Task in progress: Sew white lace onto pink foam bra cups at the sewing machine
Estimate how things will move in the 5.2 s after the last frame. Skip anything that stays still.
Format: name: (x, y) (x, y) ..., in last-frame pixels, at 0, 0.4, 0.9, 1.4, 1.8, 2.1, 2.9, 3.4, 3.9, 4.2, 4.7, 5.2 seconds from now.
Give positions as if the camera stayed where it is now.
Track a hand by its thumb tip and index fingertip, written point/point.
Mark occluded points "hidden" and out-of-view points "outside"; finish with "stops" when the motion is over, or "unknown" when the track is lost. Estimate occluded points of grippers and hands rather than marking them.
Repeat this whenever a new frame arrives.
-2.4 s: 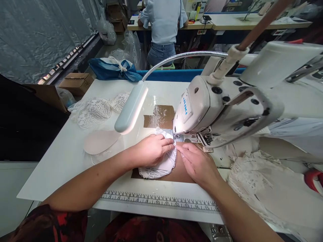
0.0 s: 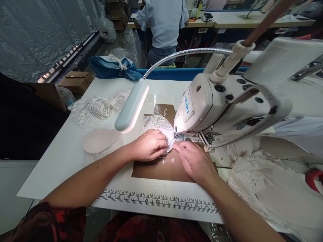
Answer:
left hand: (167, 149)/(164, 150) (169, 152)/(173, 148) (171, 154)/(173, 149) (165, 157)/(172, 148) (171, 154)/(171, 152) (166, 156)/(170, 153) (167, 151)/(174, 143) (170, 144)/(169, 147) (161, 148)/(168, 143) (172, 147)/(164, 149) (169, 154)/(172, 148) (169, 146)/(172, 141)
right hand: (184, 153)/(172, 146) (184, 156)/(171, 150) (186, 155)/(173, 147) (185, 149)/(176, 141) (176, 150)/(174, 148) (177, 158)/(171, 154) (185, 151)/(175, 141) (179, 148)/(177, 140) (175, 143)/(174, 143) (174, 144)/(173, 143) (186, 157)/(174, 149) (183, 154)/(171, 142)

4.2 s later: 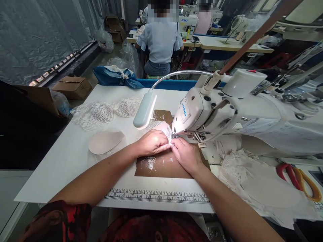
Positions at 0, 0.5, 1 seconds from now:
left hand: (172, 147)/(164, 149) (169, 154)/(171, 149) (168, 146)/(171, 142)
right hand: (172, 145)/(172, 144) (184, 157)/(172, 150) (180, 154)/(170, 144)

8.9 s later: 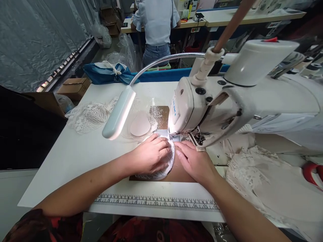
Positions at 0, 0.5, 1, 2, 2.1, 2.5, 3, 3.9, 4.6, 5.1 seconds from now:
pink foam bra cup with white lace: (155, 157) (155, 156) (155, 155) (155, 150) (155, 150) (156, 147) (155, 142) (154, 139) stops
left hand: (168, 162)/(171, 152) (168, 163)/(170, 151) (166, 159)/(170, 148) (166, 153)/(172, 144) (166, 152)/(172, 144) (162, 151)/(172, 144) (164, 146)/(168, 137) (163, 151)/(158, 152) (162, 151)/(159, 152) (161, 156)/(168, 149)
right hand: (180, 150)/(175, 144) (183, 154)/(171, 151) (181, 154)/(170, 146) (181, 150)/(171, 144) (181, 151)/(170, 144) (180, 151)/(170, 146) (180, 151)/(170, 145) (182, 151)/(172, 144) (182, 155)/(169, 146) (185, 157)/(171, 149)

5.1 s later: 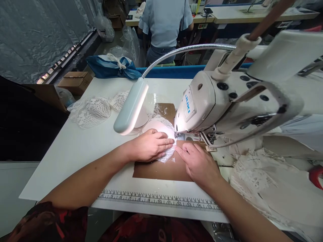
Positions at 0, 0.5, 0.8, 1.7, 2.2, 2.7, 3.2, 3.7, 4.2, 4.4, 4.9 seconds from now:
pink foam bra cup with white lace: (159, 136) (159, 136) (159, 135) (159, 135) (159, 135) (158, 134) (158, 133) (157, 132) (156, 129) (155, 130) (157, 146)
left hand: (166, 154)/(173, 148) (167, 151)/(174, 141) (166, 152)/(173, 147) (163, 155)/(172, 156) (162, 155)/(172, 155) (167, 149)/(175, 141) (165, 147)/(175, 141) (166, 144)/(175, 139) (166, 142)/(174, 135) (166, 144)/(169, 134) (171, 157)/(174, 148)
right hand: (190, 156)/(175, 148) (189, 150)/(177, 141) (187, 156)/(174, 149) (186, 161)/(173, 159) (185, 160)/(173, 156) (185, 162)/(173, 158) (189, 156)/(176, 152) (190, 150)/(177, 142) (190, 151)/(176, 142) (189, 151)/(177, 143) (188, 161)/(177, 157)

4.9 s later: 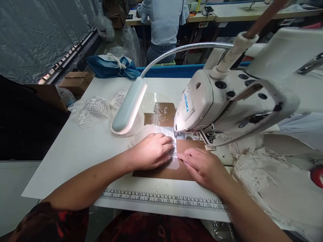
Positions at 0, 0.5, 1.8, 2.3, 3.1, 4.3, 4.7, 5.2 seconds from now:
pink foam bra cup with white lace: (156, 145) (157, 145) (153, 132) (150, 130) (160, 175) (161, 182) (162, 181) (163, 177)
small black thread snips: hidden hidden hidden (211, 167) (201, 166) (186, 157) (189, 163) (192, 162)
left hand: (171, 156)/(174, 148) (172, 154)/(174, 147) (163, 140)/(171, 133) (158, 135)/(161, 136) (167, 161)/(168, 153) (172, 165)/(172, 165) (170, 160)/(173, 156) (163, 167)/(167, 159)
right hand: (188, 160)/(177, 156) (187, 162)/(178, 160) (186, 152)/(175, 142) (211, 170)/(206, 157) (202, 170)/(191, 157) (180, 160)/(176, 153) (179, 166)/(181, 168) (182, 166)/(184, 168)

